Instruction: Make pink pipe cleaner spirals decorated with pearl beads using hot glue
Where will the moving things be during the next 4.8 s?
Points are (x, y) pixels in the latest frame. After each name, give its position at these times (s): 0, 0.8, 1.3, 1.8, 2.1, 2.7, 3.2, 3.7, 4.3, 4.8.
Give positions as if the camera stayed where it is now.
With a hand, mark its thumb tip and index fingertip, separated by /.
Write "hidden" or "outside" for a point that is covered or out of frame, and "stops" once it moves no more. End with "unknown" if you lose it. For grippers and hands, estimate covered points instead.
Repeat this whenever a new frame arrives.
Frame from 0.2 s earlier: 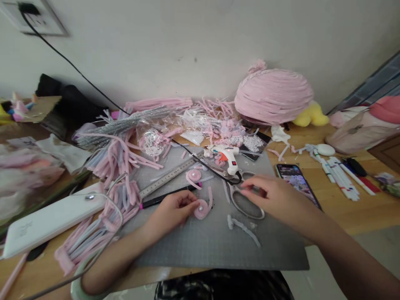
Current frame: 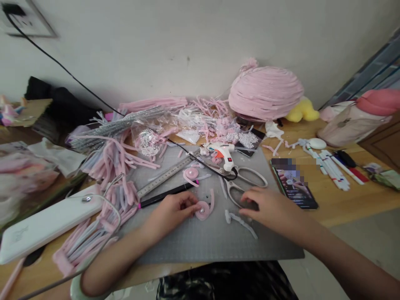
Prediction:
pink pipe cleaner spiral with pearl: (191, 173) (191, 173) (191, 173) (191, 173) (191, 173) (191, 173) (191, 173) (198, 174) (204, 179) (209, 178)
small pearl bead ring: hidden hidden hidden hidden hidden hidden (245, 156) (233, 176) (220, 189) (224, 190)
left hand: (203, 205)/(199, 209) (199, 210)/(204, 212) (186, 189)/(188, 184) (181, 174)/(181, 169) (184, 172)/(184, 166) (188, 168)/(190, 165) (189, 170)/(188, 169) (192, 170)/(192, 167) (201, 172)/(202, 171) (205, 171)/(205, 170)
right hand: (245, 205)/(246, 206) (250, 194)/(253, 199) (238, 161)/(237, 165) (240, 164)/(239, 166) (243, 162)/(243, 166) (242, 162)/(243, 166) (251, 161)/(251, 164) (242, 180)/(241, 183) (228, 192)/(229, 195) (230, 195)/(230, 198)

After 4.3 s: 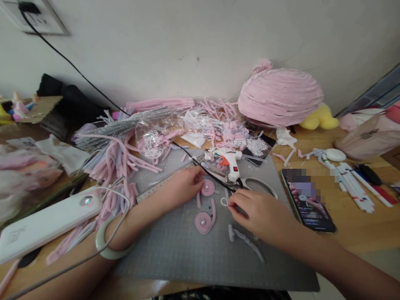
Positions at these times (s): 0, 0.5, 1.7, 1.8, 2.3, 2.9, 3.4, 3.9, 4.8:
pink pipe cleaner spiral with pearl: (208, 188) (212, 188) hidden hidden hidden hidden hidden (174, 226) (174, 226)
small pearl bead ring: (224, 202) (228, 203) (200, 221) stops
left hand: (204, 181)/(205, 179) (208, 181)/(209, 180) (188, 218)/(191, 216) (195, 221)/(196, 222) (199, 222)/(198, 223) (201, 221)/(204, 222) (200, 222)/(203, 220) (180, 208)/(198, 211) (178, 200)/(194, 201)
right hand: (233, 206)/(233, 210) (235, 210)/(234, 213) (205, 223)/(206, 226) (204, 222)/(206, 226) (206, 222)/(209, 224) (208, 222)/(208, 222) (208, 221)/(208, 222) (220, 211)/(218, 214) (218, 214)/(215, 216)

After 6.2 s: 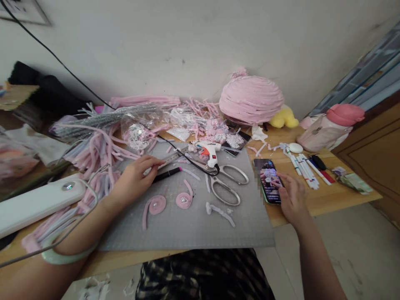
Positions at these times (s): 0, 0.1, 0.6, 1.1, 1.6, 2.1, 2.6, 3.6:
left hand: (158, 166)/(166, 165) (158, 166)/(165, 165) (163, 171)/(170, 168) (182, 203)/(187, 200) (186, 201)/(186, 199) (186, 200)/(186, 199) (185, 200)/(186, 199) (181, 198)/(184, 198)
right hand: (281, 187)/(277, 175) (280, 187)/(276, 176) (279, 187)/(277, 178) (195, 201)/(194, 204) (195, 200)/(194, 201) (193, 199)/(191, 201) (191, 200)/(191, 201) (187, 202)/(191, 201)

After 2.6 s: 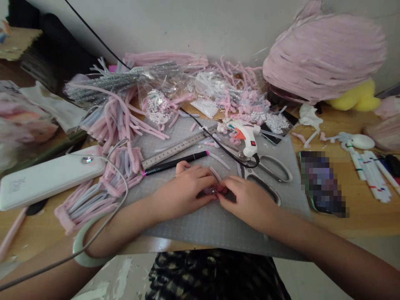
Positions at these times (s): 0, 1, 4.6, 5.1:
white hot glue gun: (246, 135) (246, 135) (237, 165) (238, 164)
right hand: (220, 194)/(220, 195) (215, 196)/(219, 194) (248, 163)/(248, 159) (250, 161)/(252, 159)

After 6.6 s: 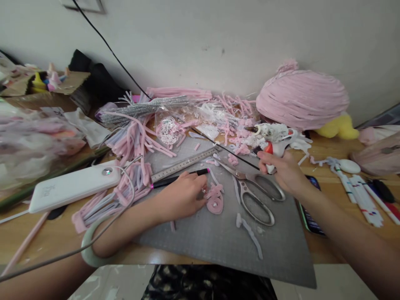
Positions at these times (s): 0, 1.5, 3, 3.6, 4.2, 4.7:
small pearl bead ring: hidden (205, 200) (209, 203) (206, 201) (211, 202) (217, 203)
white hot glue gun: (274, 137) (250, 199) (249, 193) (252, 163) (243, 145) (245, 147)
left hand: (206, 198)/(204, 194) (213, 210)/(207, 202) (210, 205)/(210, 201) (208, 203)/(205, 201) (200, 211)/(201, 225) (219, 208)/(214, 206)
right hand: (257, 153)/(268, 164) (251, 187)/(255, 190) (252, 181)/(255, 186) (247, 172)/(253, 170) (243, 151)/(250, 155) (224, 203)/(217, 203)

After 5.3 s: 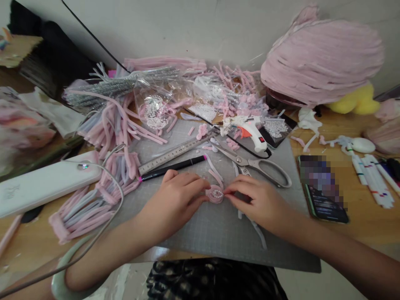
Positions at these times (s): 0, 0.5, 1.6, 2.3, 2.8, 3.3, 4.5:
pale blue pipe cleaner scrap: (256, 227) (256, 227) (251, 231) (246, 232) stops
left hand: (208, 196)/(210, 193) (206, 200)/(212, 199) (208, 201)/(209, 202) (209, 203)/(213, 199) (211, 195)/(212, 192) (211, 195)/(208, 192) (211, 204)/(214, 198)
right hand: (229, 196)/(222, 196) (225, 194)/(218, 192) (221, 195)/(219, 194) (221, 194)/(219, 193) (223, 192)/(222, 194) (223, 190)/(222, 192) (221, 192)/(215, 189)

